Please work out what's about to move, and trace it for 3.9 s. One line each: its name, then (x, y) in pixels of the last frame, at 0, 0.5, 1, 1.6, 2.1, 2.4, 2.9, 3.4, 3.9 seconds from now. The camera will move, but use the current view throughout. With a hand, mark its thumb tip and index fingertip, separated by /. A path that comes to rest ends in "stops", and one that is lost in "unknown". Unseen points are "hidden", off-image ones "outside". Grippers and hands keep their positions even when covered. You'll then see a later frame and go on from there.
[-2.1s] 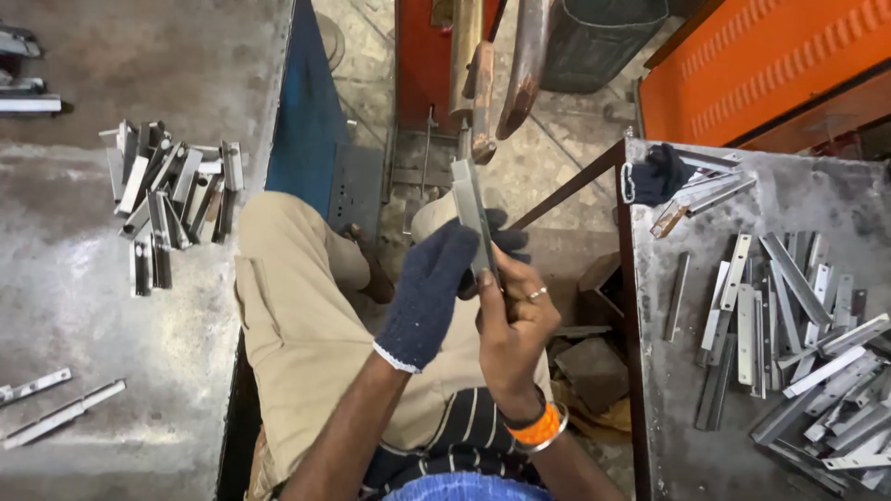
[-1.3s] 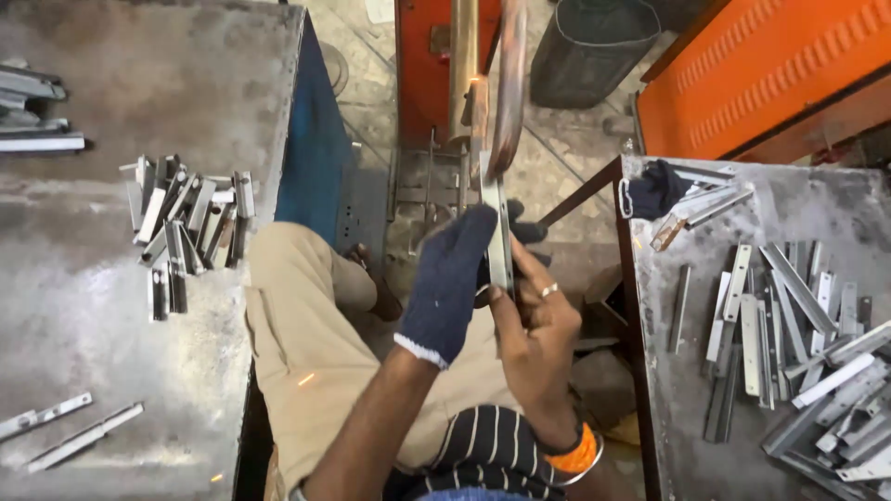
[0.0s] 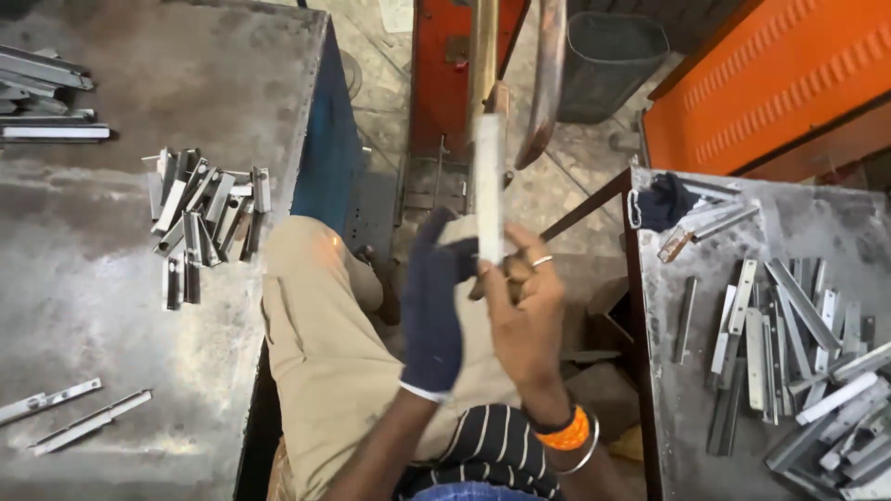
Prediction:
long metal bracket assembly: (489, 192) (13, 376) (86, 388) stops
short metal channel with pin: (171, 283) (171, 283) (161, 281) (393, 262) (479, 243) (494, 263) (482, 268) (456, 255) (445, 241)
long metal angle strip: (685, 319) (685, 319) (685, 319) (685, 319) (685, 319) (698, 302) (588, 289) (464, 271) (452, 258)
left hand: (442, 253)/(444, 217) (155, 322)/(111, 332) (173, 294)/(163, 303) (364, 265)/(369, 263) (466, 240)/(485, 231) (488, 259)/(497, 243) (483, 265)/(491, 251) (457, 271)/(469, 262) (447, 267)/(460, 251)
right hand: (481, 266)/(497, 225) (313, 357)/(309, 335) (321, 344)/(317, 327) (403, 270)/(415, 233) (556, 267)/(544, 268) (692, 309)/(702, 313) (590, 296)/(589, 297) (477, 285)/(479, 272) (461, 306)/(467, 270)

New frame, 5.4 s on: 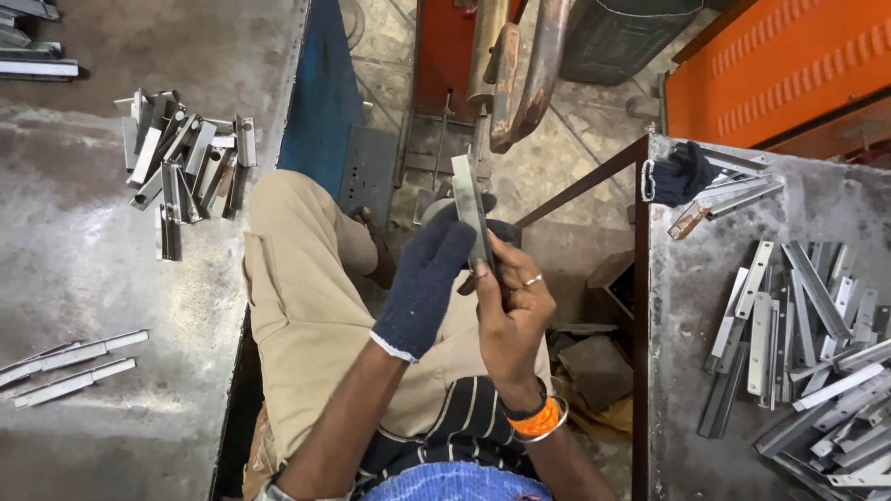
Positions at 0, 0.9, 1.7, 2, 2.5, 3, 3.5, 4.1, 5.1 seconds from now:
short metal channel with pin: (466, 198) (508, 177) (515, 90) (527, 123) (371, 168) (200, 259) (19, 356) stops
long metal angle strip: (472, 216) (519, 195) (523, 106) (534, 145) (380, 193) (43, 342) (40, 350) stops
short metal channel with pin: (168, 234) (168, 234) (168, 234) (168, 234) (168, 234) (168, 234) (168, 232) (326, 223) (486, 247)
left hand: (464, 230)/(483, 214) (521, 202)/(519, 181) (539, 196)/(515, 113) (543, 237)/(528, 163) (357, 202)/(394, 201) (114, 333)/(47, 364) (168, 242)/(159, 256) (300, 226)/(309, 225) (472, 227)/(497, 236)
right hand: (478, 268)/(487, 233) (532, 252)/(545, 222) (515, 174)/(534, 123) (526, 211)/(556, 159) (397, 250)/(404, 207) (345, 304)/(341, 279) (348, 299)/(344, 279) (364, 244)/(376, 187) (728, 303)/(748, 307)

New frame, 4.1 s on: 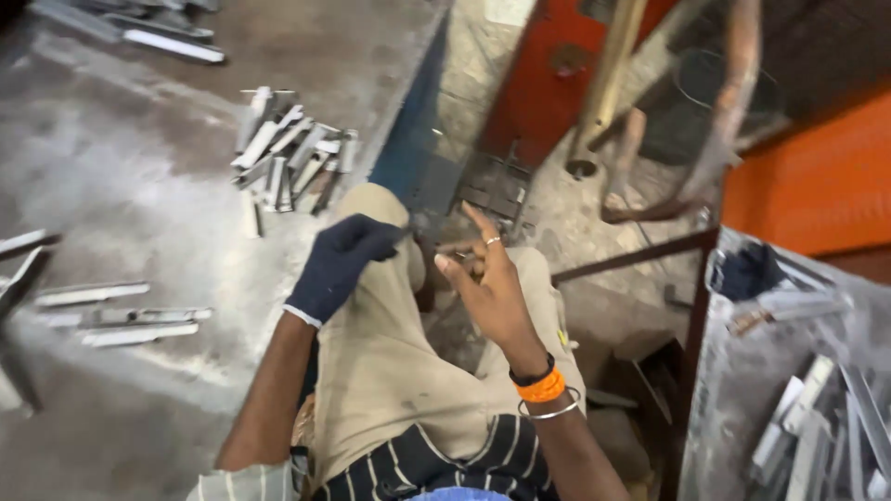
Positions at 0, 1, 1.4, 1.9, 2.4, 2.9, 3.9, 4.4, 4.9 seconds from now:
short metal channel with pin: (405, 237) (549, 290) (559, 299) (549, 291) (518, 271) (515, 258) (528, 245) (531, 245) (557, 244)
long metal angle strip with holes: (809, 394) (809, 394) (786, 352) (798, 345) (580, 292) (525, 274) (535, 266) (538, 266) (565, 264)
left hand: (381, 235)/(388, 234) (539, 267)/(560, 281) (552, 277)/(568, 289) (542, 268)/(565, 288) (513, 262)/(525, 259) (512, 269)/(522, 270) (513, 287)/(520, 278) (516, 288)/(523, 277) (552, 276)/(574, 275)
right hand: (443, 265)/(463, 213) (773, 396)/(794, 405) (766, 371)/(778, 377) (782, 367)/(775, 370) (555, 319)/(593, 286) (512, 328)/(529, 273) (538, 312)/(549, 284) (540, 312)/(549, 286) (558, 314)/(570, 287)

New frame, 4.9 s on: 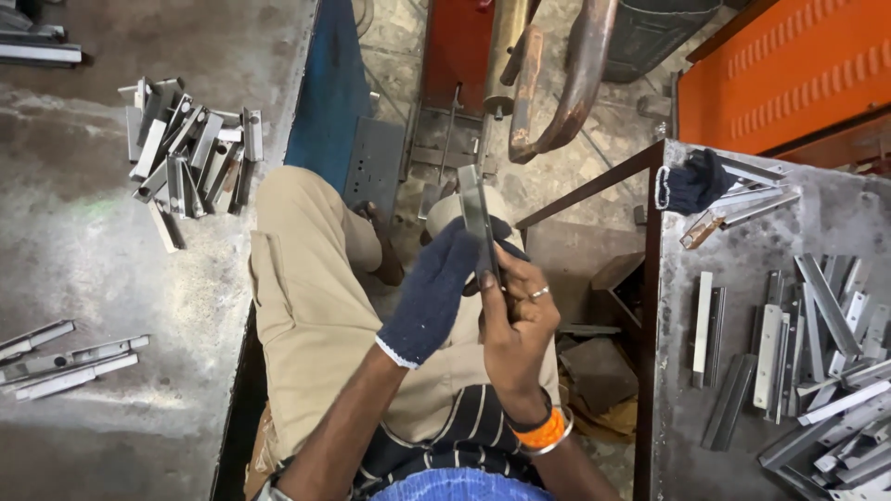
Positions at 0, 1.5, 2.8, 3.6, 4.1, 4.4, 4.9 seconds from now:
short metal channel with pin: (472, 206) (546, 90) (43, 335) hidden hidden hidden hidden
long metal angle strip with holes: (479, 227) (549, 118) (67, 335) hidden hidden hidden hidden
short metal channel with pin: (252, 135) (252, 135) (252, 135) (252, 135) (299, 131) (251, 115) (213, 132)
left hand: (471, 241)/(497, 235) (555, 217)/(529, 141) (197, 251)/(179, 255) (244, 158)/(241, 159) (284, 130)/(275, 144) (243, 125)/(254, 140) (230, 129)/(219, 122)
right hand: (487, 279)/(494, 249) (531, 203)/(548, 148) (396, 289)/(402, 264) (408, 281)/(410, 256) (411, 265)/(413, 246) (427, 271)/(426, 253) (424, 266)/(420, 248)

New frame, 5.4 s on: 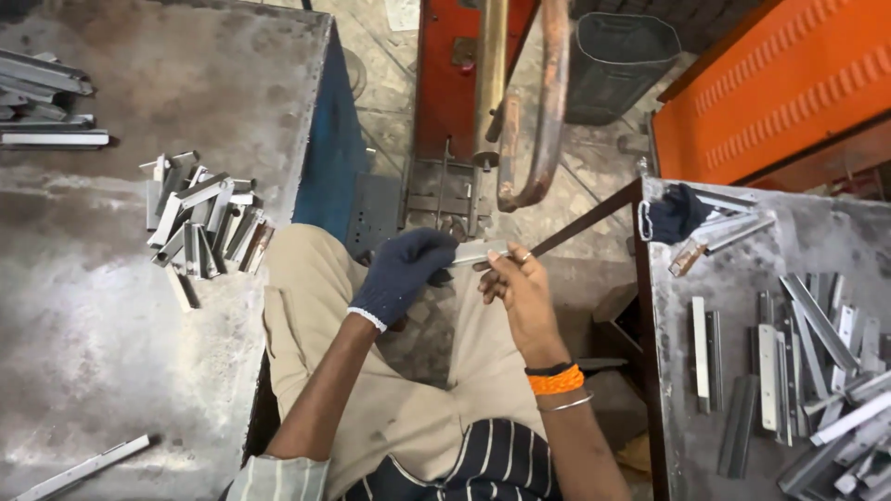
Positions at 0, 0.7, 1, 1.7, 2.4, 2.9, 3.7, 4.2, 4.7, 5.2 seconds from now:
short metal channel with pin: (476, 252) (499, 262) (504, 271) (532, 287) (541, 292) (523, 294) (464, 244) (481, 244) (484, 242) (502, 237)
long pale metal angle strip: (700, 349) (700, 349) (702, 308) (716, 292) (620, 274) (624, 307) (483, 266) (495, 264) (497, 264) (515, 261)
left hand: (446, 250)/(452, 244) (497, 259)/(509, 252) (501, 261)/(515, 249) (531, 277)/(544, 269) (535, 284)/(552, 271) (515, 280)/(538, 276) (462, 260)/(485, 254) (481, 272)/(493, 266) (483, 272)/(496, 269) (497, 267)/(521, 266)
right hand: (495, 257)/(491, 250) (527, 275)/(523, 296) (682, 312)/(689, 314) (691, 310)/(700, 304) (635, 292)/(635, 283) (617, 291)/(613, 282) (485, 304)/(483, 277) (497, 307)/(500, 282) (501, 307)/(504, 283) (513, 309)/(520, 289)

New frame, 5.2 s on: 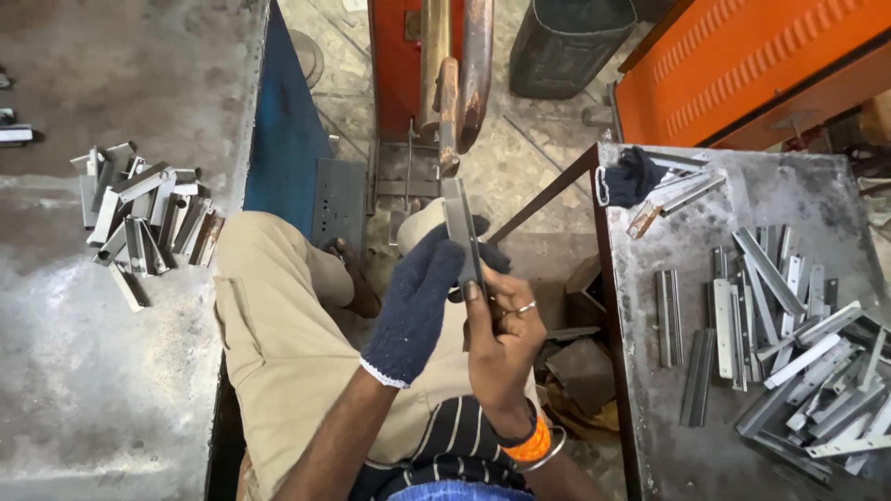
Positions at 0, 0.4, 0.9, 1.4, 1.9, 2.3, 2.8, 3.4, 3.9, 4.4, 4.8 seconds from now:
short metal channel with pin: (458, 217) (462, 194) (468, 188) (461, 111) (458, 160) (315, 218) hidden hidden hidden hidden hidden
long pale metal angle strip: (464, 238) (468, 216) (474, 216) (465, 138) (462, 187) (330, 242) hidden hidden hidden hidden hidden
short metal channel with pin: (128, 287) (128, 287) (128, 287) (128, 287) (128, 287) (128, 287) (128, 287) (104, 276) (430, 267) (489, 274) (476, 272)
left hand: (453, 247)/(479, 246) (449, 209)/(484, 203) (459, 208)/(474, 203) (473, 228)/(448, 167) (472, 270)/(443, 210) (317, 245)/(330, 229) (96, 404)/(21, 426) (117, 281)/(124, 297) (422, 288)/(416, 268) (467, 259)/(483, 253) (455, 256)/(468, 248)
right hand: (472, 290)/(478, 269) (476, 260)/(479, 239) (474, 288)/(488, 227) (463, 212)/(477, 161) (465, 259)/(480, 210) (350, 314)/(347, 263) (315, 363)/(309, 338) (409, 344)/(406, 327) (447, 269)/(442, 260) (551, 294)/(548, 281) (703, 321)/(747, 318)

